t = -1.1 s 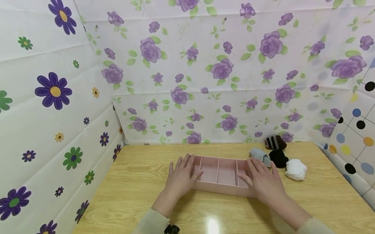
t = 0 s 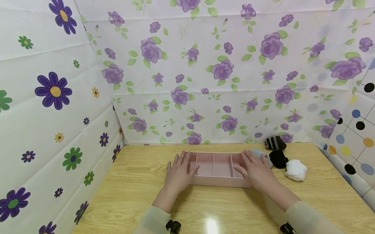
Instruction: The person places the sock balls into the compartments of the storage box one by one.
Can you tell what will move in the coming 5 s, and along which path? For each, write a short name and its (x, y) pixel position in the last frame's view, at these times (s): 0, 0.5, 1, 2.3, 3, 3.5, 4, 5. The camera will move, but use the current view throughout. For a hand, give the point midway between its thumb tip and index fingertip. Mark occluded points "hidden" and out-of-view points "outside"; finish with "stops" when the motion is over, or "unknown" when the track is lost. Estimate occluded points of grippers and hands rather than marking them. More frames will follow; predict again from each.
light gray sock ball: (261, 155) (261, 155) (261, 155) (256, 157) (259, 162) (258, 161) (258, 162) (262, 155)
right hand: (234, 158) (236, 157) (248, 153) (252, 155) (253, 163) (252, 159) (251, 161) (258, 154)

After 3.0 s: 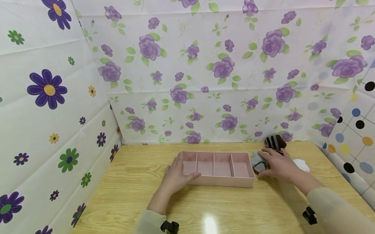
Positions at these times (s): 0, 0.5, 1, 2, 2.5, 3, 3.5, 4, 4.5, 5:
light gray sock ball: (260, 162) (259, 161) (258, 161) (263, 155) (261, 151) (250, 154) (242, 162) (241, 165) (241, 168) (242, 169)
right hand: (253, 162) (252, 158) (251, 160) (258, 153) (257, 149) (246, 152) (239, 158) (236, 161) (235, 162) (245, 152)

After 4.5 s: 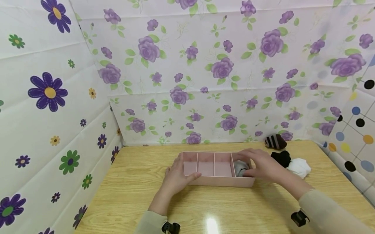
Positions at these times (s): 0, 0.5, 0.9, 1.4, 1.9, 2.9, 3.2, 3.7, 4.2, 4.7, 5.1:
brown striped sock ball: (275, 142) (275, 142) (275, 142) (275, 142) (275, 142) (273, 141) (272, 141) (268, 143) (265, 148) stops
right hand: (236, 162) (246, 152) (254, 144) (264, 140) (269, 139) (267, 138) (265, 137) (260, 140) (256, 146) stops

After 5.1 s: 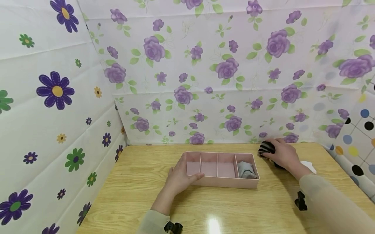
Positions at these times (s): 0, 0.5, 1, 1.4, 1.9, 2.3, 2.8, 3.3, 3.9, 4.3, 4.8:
brown striped sock ball: (267, 150) (267, 146) (264, 145) (256, 146) (247, 150) (239, 154) (229, 161) (227, 166) stops
right hand: (261, 146) (260, 144) (258, 143) (250, 144) (240, 148) (233, 152) (224, 158) (221, 162) (223, 160) (229, 156) (241, 153)

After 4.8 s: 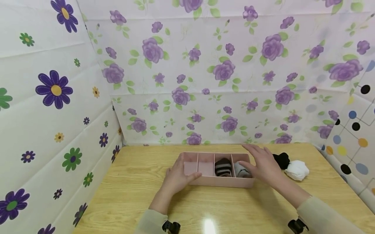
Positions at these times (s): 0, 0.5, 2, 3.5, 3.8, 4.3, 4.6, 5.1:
black sock ball: (282, 161) (282, 161) (282, 161) (274, 161) (274, 161) (271, 160) (269, 156) (262, 150)
right hand: (237, 153) (252, 150) (271, 150) (268, 159) (267, 159) (265, 158) (263, 154) (257, 148)

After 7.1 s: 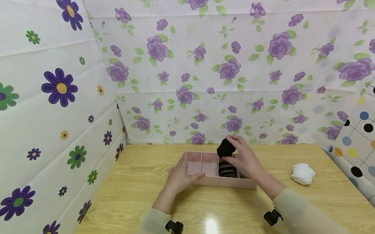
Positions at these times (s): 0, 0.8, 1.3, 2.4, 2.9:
black sock ball: (226, 149) (214, 157) (211, 161) (208, 165) (208, 165)
right hand: (222, 146) (210, 154) (206, 157) (230, 155) (246, 155)

